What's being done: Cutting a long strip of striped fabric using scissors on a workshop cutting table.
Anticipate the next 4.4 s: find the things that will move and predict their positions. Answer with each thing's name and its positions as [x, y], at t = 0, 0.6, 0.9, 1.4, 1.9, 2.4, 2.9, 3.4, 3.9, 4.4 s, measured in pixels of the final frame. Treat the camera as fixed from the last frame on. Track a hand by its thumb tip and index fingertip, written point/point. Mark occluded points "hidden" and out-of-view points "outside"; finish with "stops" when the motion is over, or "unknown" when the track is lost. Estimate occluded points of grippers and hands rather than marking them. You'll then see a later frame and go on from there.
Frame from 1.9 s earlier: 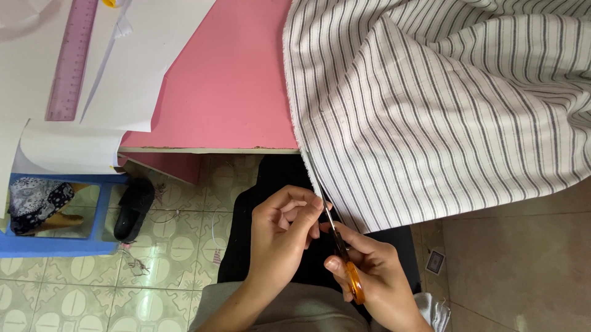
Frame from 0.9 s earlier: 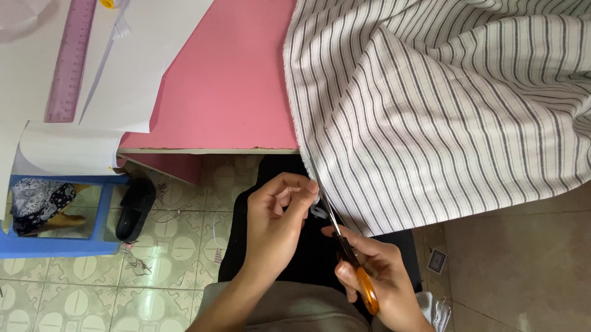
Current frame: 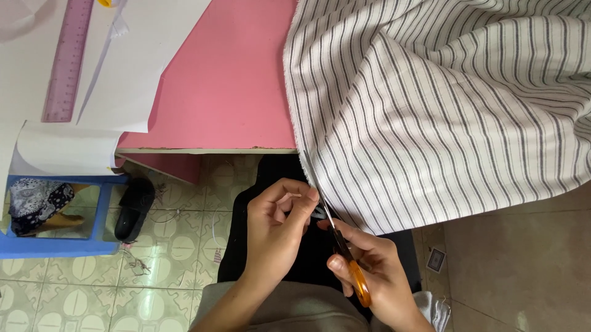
left hand: [316, 194]/[315, 203] [315, 192]/[313, 203] [314, 192]/[314, 203] [315, 194]/[315, 204] [314, 192]/[314, 203] [316, 193]/[314, 203] [314, 193]/[315, 204] [302, 183]/[307, 190] [312, 176]/[314, 180] [314, 185]/[313, 188]
right hand: [331, 259]/[325, 221] [329, 259]/[324, 221] [328, 260]/[325, 223] [328, 261]/[323, 223] [324, 261]/[320, 226] [325, 263]/[320, 227] [325, 264]/[321, 230] [328, 265]/[320, 234] [338, 264]/[323, 232] [332, 256]/[325, 221]

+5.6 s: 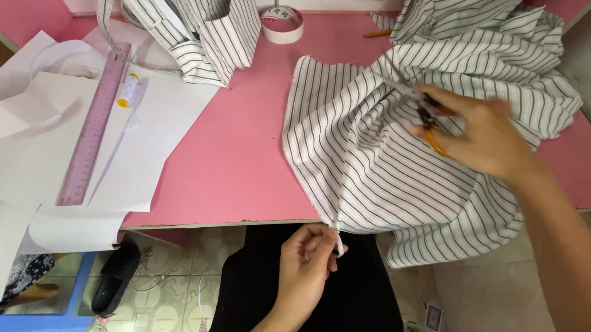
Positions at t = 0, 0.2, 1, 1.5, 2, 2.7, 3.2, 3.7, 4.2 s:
orange-handled scissors: [422, 106] [468, 157] [365, 303] [357, 295] [353, 297] [352, 297] stops
white striped fabric: [429, 138] [436, 140] [420, 175] [417, 172] stops
left hand: [335, 231]/[336, 241] [337, 240]/[338, 249] [328, 255]/[329, 263] stops
right hand: [416, 135]/[418, 84] [451, 198]/[459, 147] [362, 323]/[343, 299] [351, 316]/[332, 278] [343, 318]/[332, 279] [341, 317]/[329, 281] [341, 321]/[330, 283] stops

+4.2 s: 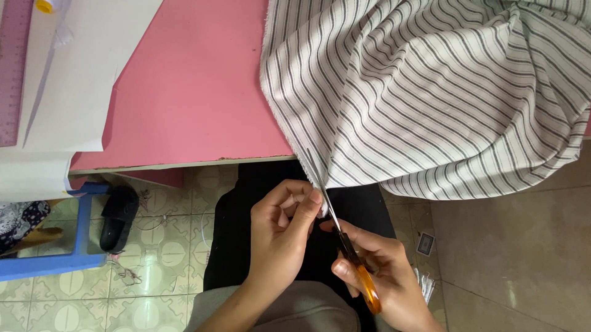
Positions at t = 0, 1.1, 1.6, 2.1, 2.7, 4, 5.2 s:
left hand: [319, 193]/[319, 205] [316, 193]/[320, 204] [316, 191]/[316, 205] [315, 192]/[316, 206] [314, 193]/[317, 202] [307, 189]/[308, 200] [310, 191]/[310, 200]

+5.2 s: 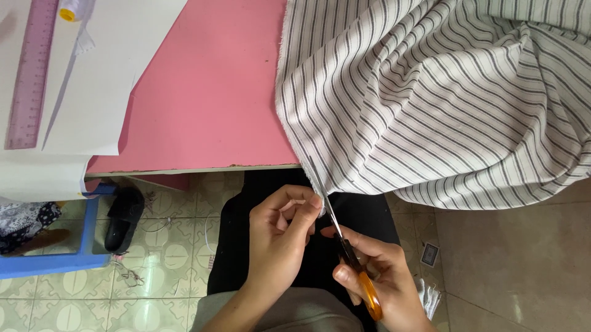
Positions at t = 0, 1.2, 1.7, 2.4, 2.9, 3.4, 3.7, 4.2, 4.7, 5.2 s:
left hand: [319, 200]/[320, 209] [318, 199]/[318, 208] [318, 198]/[319, 210] [316, 198]/[318, 210] [315, 199]/[318, 208] [299, 178]/[304, 189] [302, 180]/[303, 191] [306, 186]/[306, 198] stops
right hand: [333, 269]/[323, 232] [332, 269]/[322, 231] [330, 268]/[322, 231] [327, 270]/[320, 232] [325, 270]/[319, 233] [326, 276]/[320, 240] [329, 276]/[322, 243] [326, 260]/[315, 228] stops

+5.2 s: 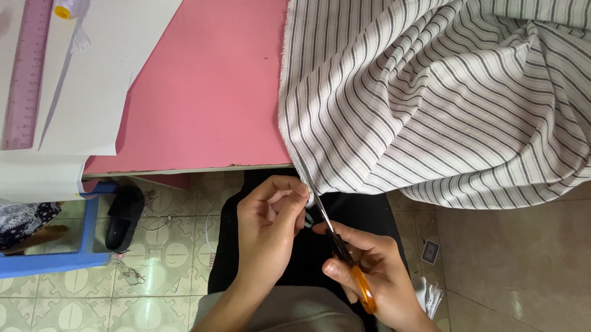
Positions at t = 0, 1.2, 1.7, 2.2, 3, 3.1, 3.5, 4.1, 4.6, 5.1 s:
left hand: [305, 188]/[308, 200] [305, 190]/[306, 201] [305, 190]/[308, 201] [305, 190]/[305, 201] [300, 174]/[301, 193] stops

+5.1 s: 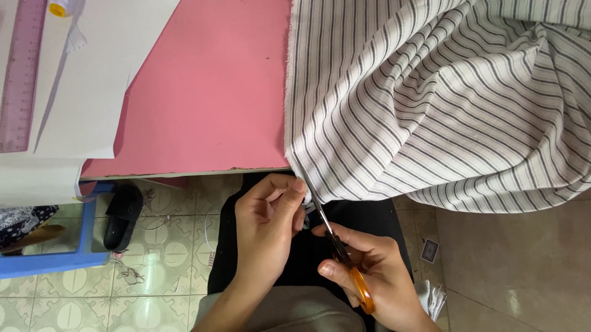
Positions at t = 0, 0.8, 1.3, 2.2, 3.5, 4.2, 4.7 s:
orange-handled scissors: [336, 243] [335, 245] [334, 231] [332, 233] [342, 243] [439, 254] [398, 79]
white striped fabric: [457, 98] [458, 98] [460, 98] [459, 98] [466, 96] [430, 95] [398, 85]
left hand: [303, 184]/[306, 199] [301, 185]/[303, 200] [303, 189]/[304, 204] [305, 188]/[308, 202] [312, 182]/[312, 193] [253, 149]/[254, 147] [267, 140]/[246, 111]
right hand: [320, 266]/[312, 232] [320, 270]/[312, 237] [321, 255]/[311, 224] [316, 257]/[306, 226] [336, 267]/[316, 231] [429, 295]/[411, 248] [382, 95]/[410, 57]

